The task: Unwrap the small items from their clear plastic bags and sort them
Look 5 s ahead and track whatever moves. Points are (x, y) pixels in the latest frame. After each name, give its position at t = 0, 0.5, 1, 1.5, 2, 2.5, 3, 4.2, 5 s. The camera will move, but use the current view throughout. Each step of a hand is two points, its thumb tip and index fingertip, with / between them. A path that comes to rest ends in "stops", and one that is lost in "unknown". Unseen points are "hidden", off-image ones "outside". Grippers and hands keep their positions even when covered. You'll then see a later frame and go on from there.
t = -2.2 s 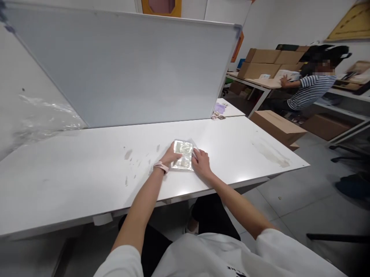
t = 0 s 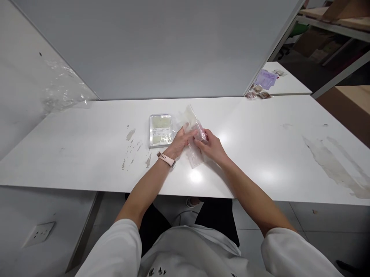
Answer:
small red and white box: (199, 134) (202, 135) (208, 138) (206, 140) (208, 134) (208, 134) (207, 135) (211, 134) (254, 104)
clear plastic bag: (194, 137) (195, 141) (199, 143) (198, 144) (198, 144) (194, 139) (192, 140) (202, 138) (202, 138)
left hand: (196, 128)/(195, 123) (195, 133)/(193, 123) (179, 130)/(171, 111) (197, 135)/(194, 129) (196, 134)/(199, 134) (204, 149)/(212, 144) (196, 144)/(197, 130) (202, 150)/(206, 146) (203, 149)/(206, 145)
right hand: (196, 140)/(197, 132) (198, 138)/(202, 126) (208, 137)/(208, 129) (209, 135)/(208, 135) (205, 136)/(206, 134) (205, 136)/(211, 121) (215, 143)/(205, 130) (213, 135)/(216, 136) (249, 112)/(255, 112)

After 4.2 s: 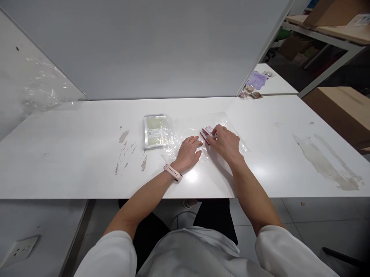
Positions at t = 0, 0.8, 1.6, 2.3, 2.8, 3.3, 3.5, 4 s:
stack of green and purple foil sachets: (156, 132) (156, 132) (156, 132) (156, 132) (156, 132) (154, 132) (157, 132) (185, 156)
small red and white box: (208, 134) (248, 104) (244, 91) stops
clear plastic bag: (198, 138) (200, 137) (203, 129) (207, 129) (211, 174) (135, 185) (71, 174) (88, 153)
clear plastic zip bag: (156, 132) (156, 132) (156, 132) (156, 132) (156, 132) (154, 132) (157, 132) (185, 158)
left hand: (199, 151)/(203, 146) (199, 149)/(203, 145) (199, 148)/(204, 143) (202, 148)/(206, 142) (218, 210)/(224, 179) (126, 205)/(137, 189) (85, 195)/(94, 180) (121, 140)/(114, 132)
right hand: (209, 135)/(212, 136) (244, 112)/(248, 111) (242, 94)/(257, 90) (259, 91)/(255, 91) (237, 123)/(235, 120) (146, 140)/(144, 135) (137, 136)/(139, 133) (183, 164)/(181, 146)

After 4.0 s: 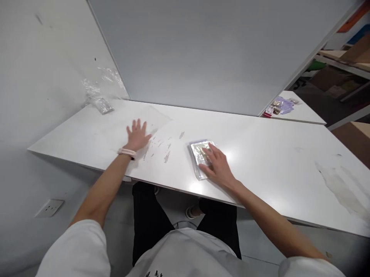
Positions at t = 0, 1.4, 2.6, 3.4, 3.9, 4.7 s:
stack of green and purple foil sachets: (203, 158) (213, 147) (215, 151) (218, 140) (210, 142) (215, 141)
clear plastic bag: (136, 135) (141, 127) stops
clear plastic zip bag: (203, 159) (217, 150) (217, 156) (216, 148) (208, 151) (214, 152)
left hand: (154, 132)/(149, 125) (204, 134)/(200, 138) (217, 150)/(209, 149) (207, 142)/(207, 137) (210, 142)/(212, 143) (216, 161)/(218, 152)
right hand: (202, 162)/(202, 148) (226, 138)/(212, 143) (215, 155)/(211, 151) (221, 145)/(220, 140) (215, 147)/(214, 142) (221, 148)/(228, 137)

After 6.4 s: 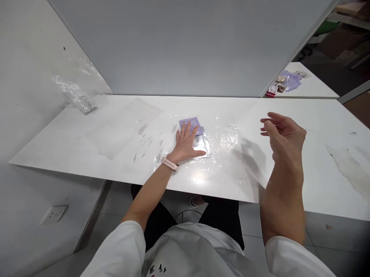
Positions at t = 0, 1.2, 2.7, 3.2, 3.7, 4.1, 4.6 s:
stack of green and purple foil sachets: (194, 136) (206, 139) (303, 100) (290, 93) (280, 88) stops
clear plastic zip bag: (202, 148) (203, 153) (213, 151) (208, 150) (210, 150) (193, 151) (181, 176)
left hand: (207, 155)/(200, 127) (204, 150)/(198, 125) (207, 149)/(210, 142) (209, 146)/(212, 142) (209, 146)/(213, 142) (213, 148)/(214, 139) (186, 194)/(194, 179)
right hand: (267, 122)/(268, 113) (208, 145)/(210, 136) (303, 104)/(319, 99) unknown

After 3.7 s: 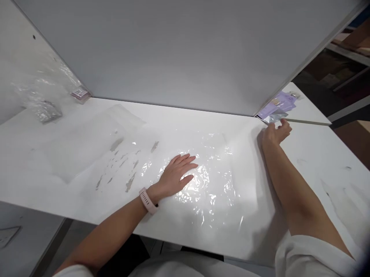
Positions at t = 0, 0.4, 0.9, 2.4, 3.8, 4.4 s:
clear plastic zip bag: (194, 177) (171, 180) (153, 214) (89, 157) (68, 163) (68, 163)
clear bag with silver packets: (44, 108) (44, 108) (44, 108) (44, 108) (11, 116) (116, 107)
clear bag with pink box: (80, 94) (80, 94) (80, 94) (80, 94) (76, 98) (149, 137)
left hand: (192, 174)/(198, 167) (195, 180)/(198, 166) (156, 242)/(167, 223) (57, 135)/(59, 131) (3, 119)/(7, 115) (122, 139)/(127, 116)
right hand: (271, 126)/(279, 119) (212, 184)/(219, 168) (213, 196)/(207, 188) (97, 123)/(100, 123) (86, 94)/(86, 93) (177, 133)/(179, 121)

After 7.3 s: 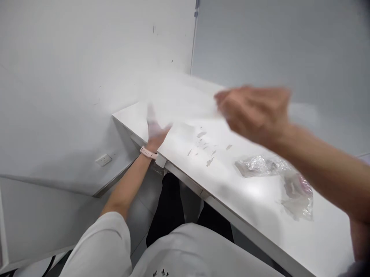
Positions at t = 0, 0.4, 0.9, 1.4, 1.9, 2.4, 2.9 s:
clear plastic zip bag: (194, 104) (201, 163) (194, 143) (192, 148) (190, 152) (192, 154) (188, 149)
left hand: (173, 124)/(152, 104) (174, 177)/(172, 159) (173, 147)/(173, 154) (174, 152)/(170, 139) (178, 153)/(178, 151) (180, 150)/(180, 147) (179, 143)/(179, 146)

